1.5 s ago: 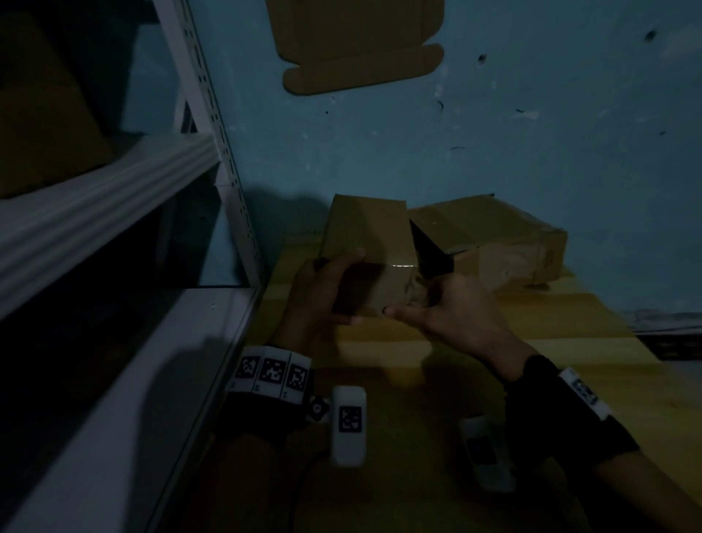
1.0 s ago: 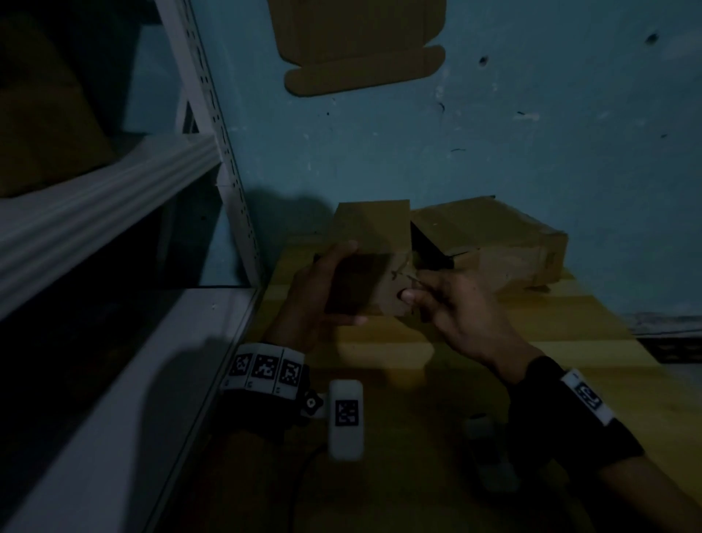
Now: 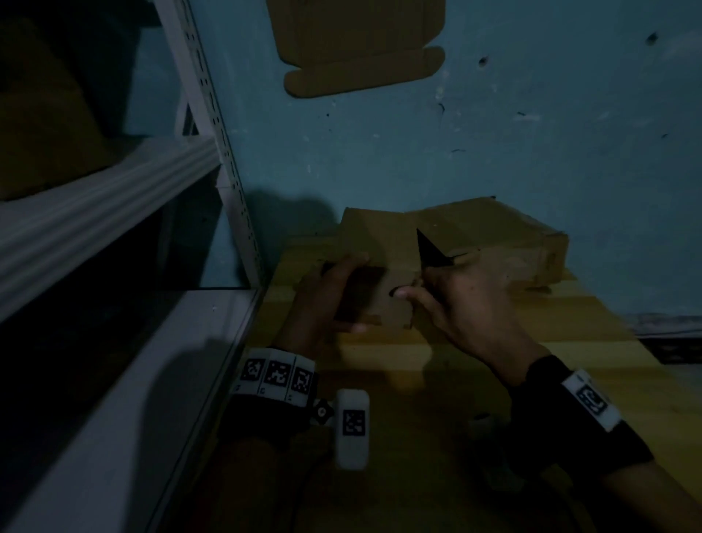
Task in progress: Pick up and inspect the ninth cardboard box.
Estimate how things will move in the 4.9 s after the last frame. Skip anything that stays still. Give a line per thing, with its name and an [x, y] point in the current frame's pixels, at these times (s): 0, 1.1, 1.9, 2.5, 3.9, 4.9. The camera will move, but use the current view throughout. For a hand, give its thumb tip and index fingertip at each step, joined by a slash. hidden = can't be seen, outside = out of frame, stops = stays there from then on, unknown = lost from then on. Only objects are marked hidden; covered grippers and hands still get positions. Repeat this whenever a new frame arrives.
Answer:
small brown cardboard box: [376, 264] [372, 260] [384, 280] [384, 261] [371, 254] [349, 248]
strip of clear packing tape: hidden hidden hidden [421, 268] [409, 281] [407, 306]
left hand: [378, 255]/[368, 260] [370, 256]/[353, 266] [370, 254]/[375, 272] [357, 241]/[378, 260] [359, 256]/[352, 258] [349, 250]/[325, 240]
right hand: [395, 295]/[427, 309] [393, 289]/[431, 312] [406, 280]/[425, 307] [430, 253]/[434, 296] [416, 276]/[442, 306] [421, 276]/[403, 307]

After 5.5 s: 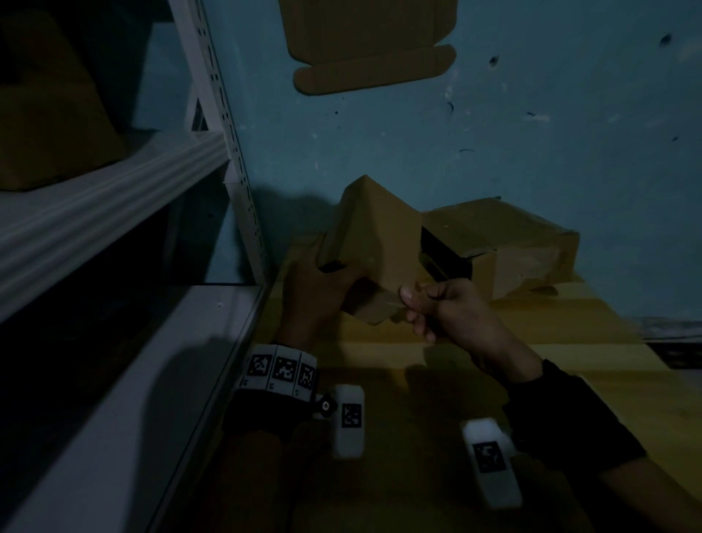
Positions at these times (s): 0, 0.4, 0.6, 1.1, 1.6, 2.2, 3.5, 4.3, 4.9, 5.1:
small brown cardboard box: [371, 246] [374, 244] [375, 235] [340, 228] [327, 216] [331, 216] [343, 222] [344, 224] [384, 266] [386, 265]
strip of clear packing tape: [397, 301] [406, 302] [396, 302] [425, 262] [404, 289] [380, 307] [376, 317] [380, 328] stops
left hand: [376, 257]/[342, 234] [392, 262]/[347, 233] [389, 267]/[332, 217] [358, 257]/[297, 217] [322, 230]/[298, 222] [314, 231]/[307, 225] [329, 233]/[327, 230] [332, 234]/[331, 234] [389, 258]/[368, 274] [380, 260]/[378, 278]
right hand: [403, 287]/[409, 319] [408, 295]/[427, 322] [405, 288]/[428, 322] [441, 250]/[432, 293] [412, 316]/[405, 315] [384, 316]/[389, 307] [384, 302]/[389, 288] [375, 283]/[398, 226] [421, 305]/[427, 309] [430, 287]/[420, 266]

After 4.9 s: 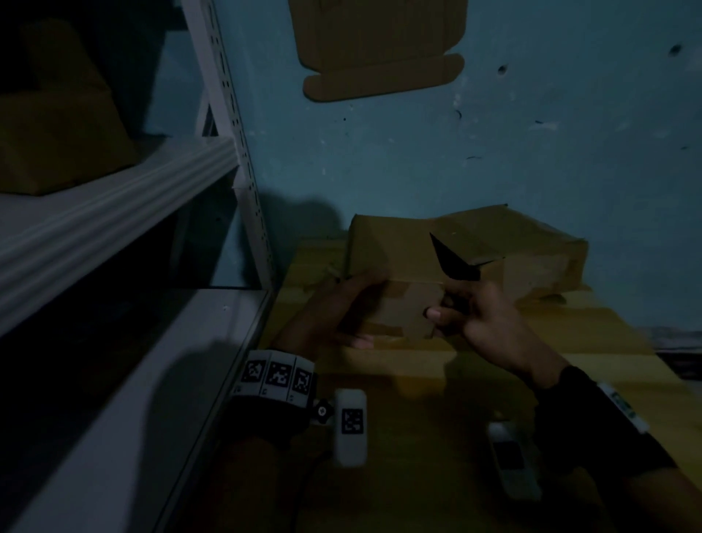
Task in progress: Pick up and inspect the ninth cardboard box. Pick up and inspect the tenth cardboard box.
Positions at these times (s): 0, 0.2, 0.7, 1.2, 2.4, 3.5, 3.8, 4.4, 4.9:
small brown cardboard box: [393, 273] [394, 272] [402, 268] [394, 269] [400, 275] [384, 250] [397, 273] [398, 277] [387, 268]
left hand: [399, 265]/[376, 280] [389, 267]/[387, 285] [397, 267]/[397, 285] [385, 268]/[391, 287] [397, 287]/[395, 305] [373, 262]/[379, 272] [376, 293]/[386, 292] [365, 300]/[381, 283] [387, 298]/[362, 246]
right hand: [429, 312]/[435, 316] [438, 294]/[428, 273] [428, 285]/[428, 285] [431, 308]/[441, 290] [437, 295]/[428, 288] [430, 304]/[438, 240] [435, 287]/[456, 227] [443, 303]/[458, 227] [434, 304]/[443, 228]

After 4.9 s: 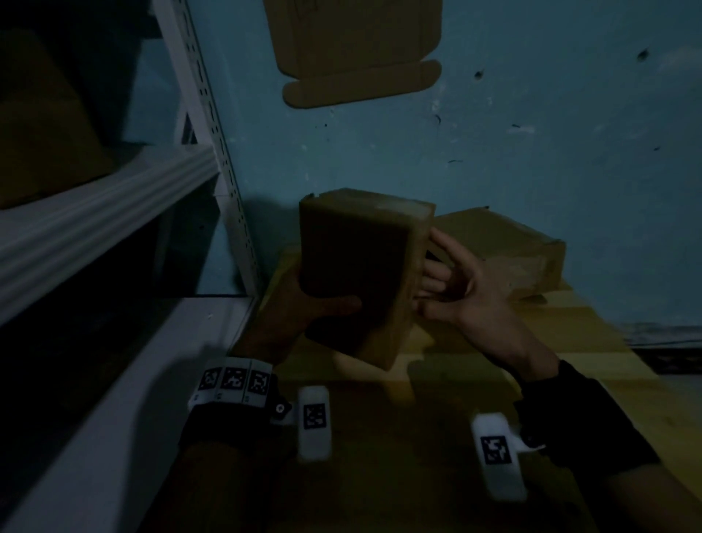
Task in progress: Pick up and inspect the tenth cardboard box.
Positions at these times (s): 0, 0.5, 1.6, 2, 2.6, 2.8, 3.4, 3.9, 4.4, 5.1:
small brown cardboard box: [364, 275] [388, 270] [390, 288] [391, 288] [395, 295] [396, 298] [390, 293] [376, 284] [371, 296] [382, 286]
left hand: [362, 305]/[341, 253] [374, 330]/[338, 233] [369, 329]/[350, 246] [373, 329]/[349, 244] [367, 318]/[356, 254] [371, 319]/[360, 253] [369, 320]/[357, 251] [364, 296]/[350, 260] [366, 322]/[364, 259] [363, 318]/[351, 252]
right hand: [412, 310]/[420, 234] [454, 257]/[416, 257] [424, 288]/[419, 252] [419, 290]/[420, 254] [414, 298]/[420, 259] [420, 301]/[423, 266] [414, 287]/[414, 255] [419, 283]/[442, 265] [420, 310]/[427, 325] [424, 281]/[418, 248]

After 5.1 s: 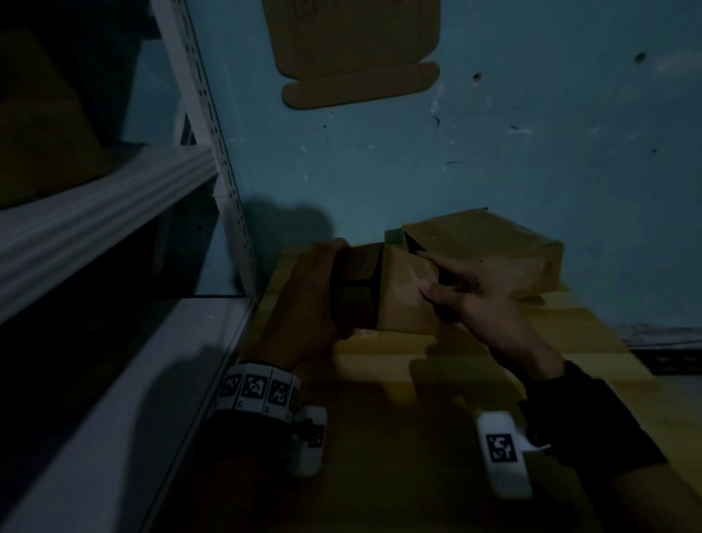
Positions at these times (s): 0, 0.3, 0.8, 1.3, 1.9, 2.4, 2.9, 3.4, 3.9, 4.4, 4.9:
small brown cardboard box: [381, 287] [382, 288] [382, 289] [382, 290] [383, 290] [384, 295] [385, 298] stops
left hand: [361, 318]/[350, 253] [361, 324]/[348, 251] [362, 325]/[351, 251] [360, 322]/[347, 250] [359, 322]/[348, 248] [382, 350]/[361, 249] [372, 322]/[369, 261] [377, 323]/[373, 258] [376, 323]/[371, 263] stops

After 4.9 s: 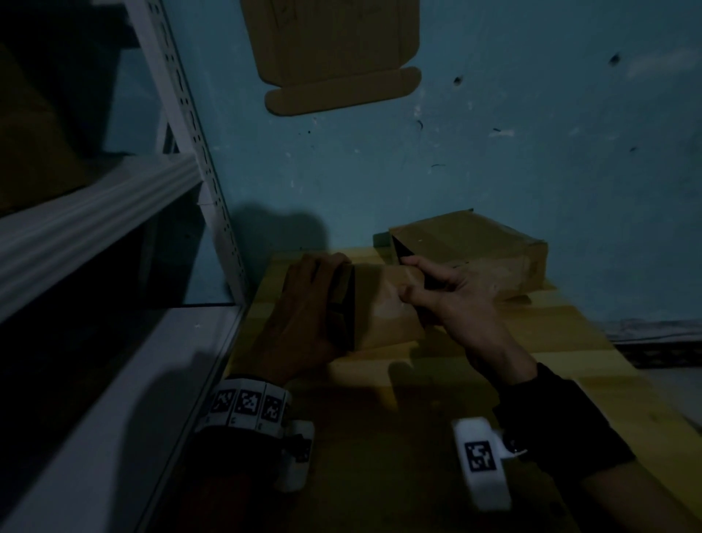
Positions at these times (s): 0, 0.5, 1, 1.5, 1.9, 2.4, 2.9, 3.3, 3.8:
left hand: [360, 324]/[352, 267] [361, 324]/[351, 267] [361, 330]/[345, 273] [363, 330]/[350, 271] [362, 326]/[353, 268] [365, 348]/[361, 266] [364, 346]/[357, 265] [358, 332]/[343, 265] [368, 343]/[343, 268]
right hand: [404, 292]/[402, 259] [397, 296]/[399, 259] [404, 311]/[400, 265] [395, 309]/[394, 269] [397, 304]/[392, 276] [407, 315]/[412, 329] [405, 311]/[415, 323] [405, 299]/[412, 309] [408, 292]/[417, 307]

